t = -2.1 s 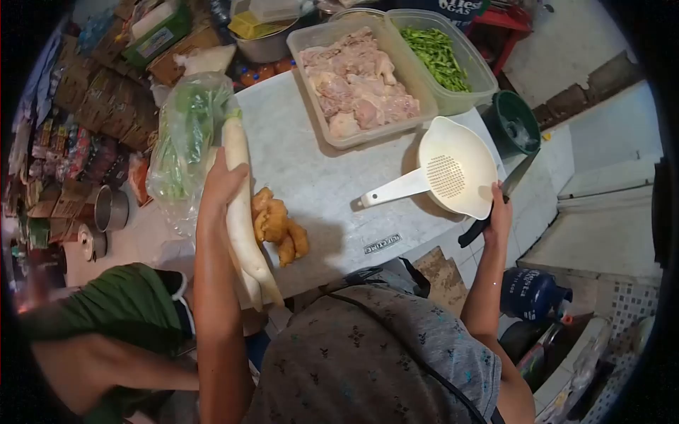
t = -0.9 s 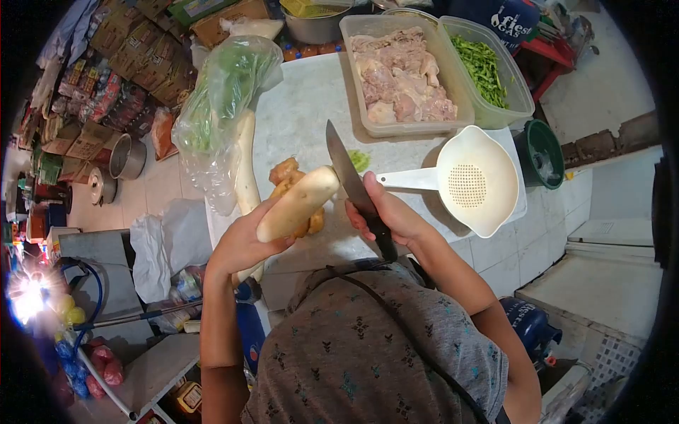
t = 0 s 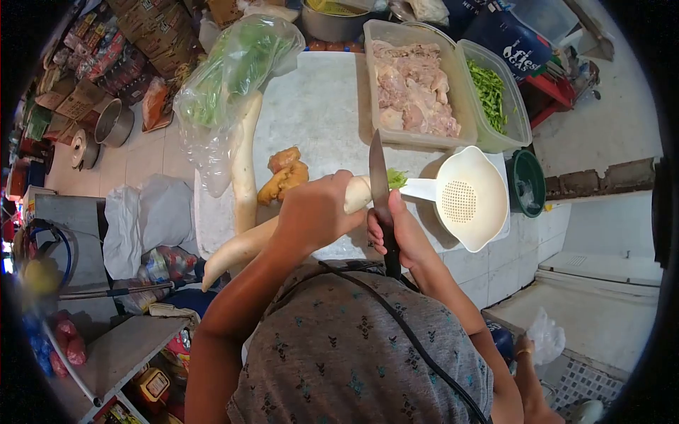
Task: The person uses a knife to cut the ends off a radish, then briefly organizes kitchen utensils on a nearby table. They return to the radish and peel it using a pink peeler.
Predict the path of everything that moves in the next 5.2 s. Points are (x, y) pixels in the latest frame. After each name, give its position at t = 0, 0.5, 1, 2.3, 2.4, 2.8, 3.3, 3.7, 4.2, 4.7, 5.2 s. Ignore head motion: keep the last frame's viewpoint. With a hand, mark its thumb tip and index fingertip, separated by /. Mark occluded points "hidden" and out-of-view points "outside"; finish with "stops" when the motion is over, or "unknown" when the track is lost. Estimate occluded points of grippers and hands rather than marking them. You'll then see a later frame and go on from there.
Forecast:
long white radish: (278, 231) (274, 234) (274, 235) (289, 250) (291, 254) (294, 259) (298, 258) (287, 250) (240, 225) (194, 197) (309, 168)
black-handled kitchen knife: (383, 204) (376, 203) (369, 195) (352, 204) (355, 207) (356, 225) (345, 211) (329, 205) (342, 180) (357, 166) (403, 106)
green leafy radish top: (395, 179) (395, 185) (387, 179) (363, 177) (366, 180) (362, 195) (360, 190) (335, 174) (325, 155) hidden hidden
left hand: (357, 212)/(349, 186) (358, 220)/(345, 197) (353, 216)/(342, 192) (337, 224)/(327, 200) (342, 229)/(333, 206) (340, 237)/(340, 213) (349, 242)/(348, 225) (328, 225)/(327, 210) (266, 237)/(237, 183) (59, 301)/(53, 250) (216, 271)/(255, 219)
right hand: (395, 187)/(383, 234) (380, 172)/(372, 220) (371, 163)/(366, 212) (354, 193)/(340, 216) (356, 196)/(342, 220) (358, 215)/(330, 214) (342, 205)/(333, 219) (316, 179)/(317, 214) (328, 148)/(320, 168) (344, 144)/(328, 148) (386, 88)/(386, 86)

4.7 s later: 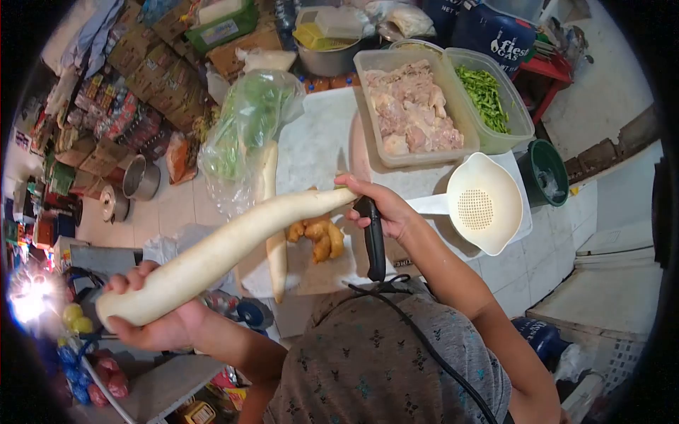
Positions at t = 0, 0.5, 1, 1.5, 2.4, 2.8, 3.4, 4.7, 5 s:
long white radish: (228, 242) (323, 206) (328, 216) (337, 241) (306, 240) (301, 248) (230, 211) (305, 215) (312, 216)
black-handled kitchen knife: (366, 196) (397, 134) (371, 168) (412, 194) (341, 202) (346, 205) (324, 217) (345, 268) (342, 285)
left hand: (115, 327)/(109, 288) (253, 302)/(285, 255) (328, 245)/(329, 212) (373, 210)/(367, 183) (315, 244)/(311, 209) (309, 251)/(301, 219) (178, 127)/(182, 127) (288, 201)/(314, 199) (297, 197)/(324, 201)
right hand: (350, 179)/(339, 185) (376, 121)/(378, 119) (345, 157)/(346, 143) (420, 178)/(401, 164) (330, 190)/(340, 202) (326, 170)/(335, 189) (313, 233)/(303, 222) (350, 283)/(329, 247) (350, 303)/(327, 262)

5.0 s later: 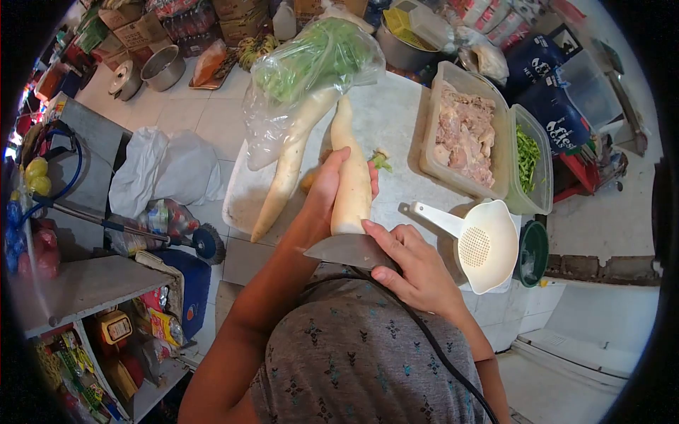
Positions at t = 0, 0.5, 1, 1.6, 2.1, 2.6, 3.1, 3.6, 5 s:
long white radish: (351, 175) (355, 176) (357, 169) (359, 167) (354, 173) (358, 179) (353, 175) (350, 179) (342, 161)
black-handled kitchen knife: (371, 254) (370, 250) (373, 252) (373, 252) (381, 260) (382, 256) (366, 250) (357, 235) (384, 193)
left hand: (347, 149)/(371, 166) (350, 149)/(372, 165) (354, 153)/(375, 161) (352, 156)/(376, 169) (347, 156)/(370, 172) (355, 160)/(375, 176) (348, 161)/(369, 174) (345, 162)/(367, 174) (331, 146)/(357, 162)
right hand: (371, 276)/(366, 224) (372, 272)/(371, 222) (374, 270)/(371, 218) (376, 264)/(371, 218) (388, 270)/(376, 238) (386, 269)/(376, 233) (371, 262)/(365, 225) (360, 249)/(361, 210) (383, 159)/(382, 147)

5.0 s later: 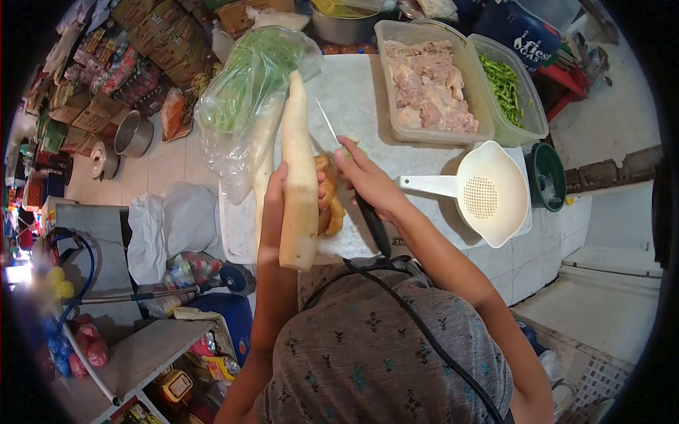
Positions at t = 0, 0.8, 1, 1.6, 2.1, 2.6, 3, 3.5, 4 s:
long white radish: (299, 172) (331, 183) (331, 186) (329, 180) (334, 178) (340, 180) (351, 182) (357, 182) (352, 178)
black-handled kitchen knife: (355, 185) (355, 144) (358, 172) (362, 162) (363, 160) (377, 173) (386, 189) (392, 177) (383, 180)
left hand: (282, 163)/(316, 166) (310, 175)/(343, 180) (318, 175)/(346, 182) (308, 171)/(341, 177) (317, 170)/(345, 171) (323, 170)/(350, 173) (336, 168)/(363, 173) (346, 171)/(366, 176) (338, 175)/(362, 167)
right hand: (339, 153)/(338, 140) (326, 149)/(339, 147) (333, 183)/(351, 177) (336, 169)/(358, 165) (340, 162)/(360, 158) (353, 181)/(375, 175) (365, 197)/(384, 190) (369, 183)/(384, 176) (360, 189)/(382, 190)

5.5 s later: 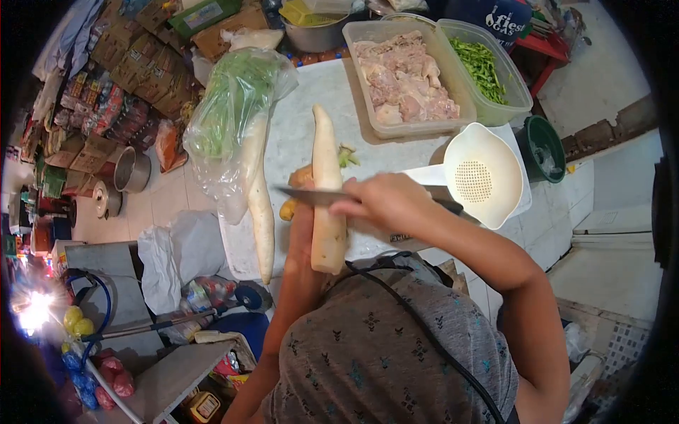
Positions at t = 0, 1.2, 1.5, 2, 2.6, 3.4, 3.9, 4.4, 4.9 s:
long white radish: (328, 189) (299, 180) (297, 169) (319, 167) (306, 161) (336, 158) (554, 221) hidden hidden
black-handled kitchen knife: (361, 200) (364, 182) (337, 187) (349, 203) (349, 203) (349, 203) hidden hidden hidden
left hand: (304, 183)/(339, 179) (299, 191)/(302, 181) (294, 193)/(300, 172) (286, 176)/(319, 164) (303, 171)/(310, 162) (358, 187)/(334, 151) (592, 168)/(578, 145) (610, 138)/(608, 133) (624, 147)/(623, 145)
right hand: (338, 211)/(359, 202) (345, 184)/(348, 164) (328, 179)/(333, 152) (303, 195)/(309, 157) (349, 189)/(343, 183) (424, 239)/(416, 230) (588, 241)/(586, 236) (574, 269)/(573, 272) (598, 236)/(597, 237)

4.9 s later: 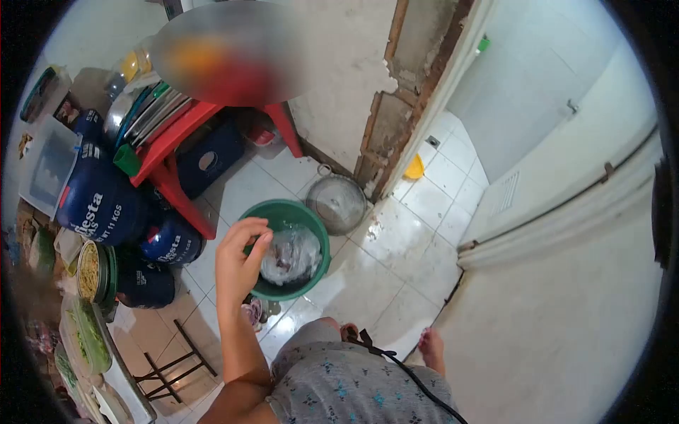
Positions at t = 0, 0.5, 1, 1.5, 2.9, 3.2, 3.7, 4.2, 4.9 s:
wire skimmer with steel handle: hidden hidden hidden (229, 19) (221, 22) (189, 78) (202, 84) (203, 86) (204, 81)
perforated metal turner: hidden hidden hidden hidden (200, 16) (200, 16) outside outside outside
left hand: (267, 236)/(265, 231) (322, 141)/(318, 139) (317, 124)/(310, 125) (212, 98)/(207, 99) (196, 60)/(195, 57) (199, 80)/(199, 81) (203, 94)/(202, 95) stops
right hand: (428, 330)/(426, 332) (456, 188)/(452, 187) (396, 142)/(389, 141) (302, 61)/(298, 62) outside (205, 33)/(201, 34) (242, 21)/(245, 19) (232, 31)/(240, 37) (221, 30)/(228, 44)

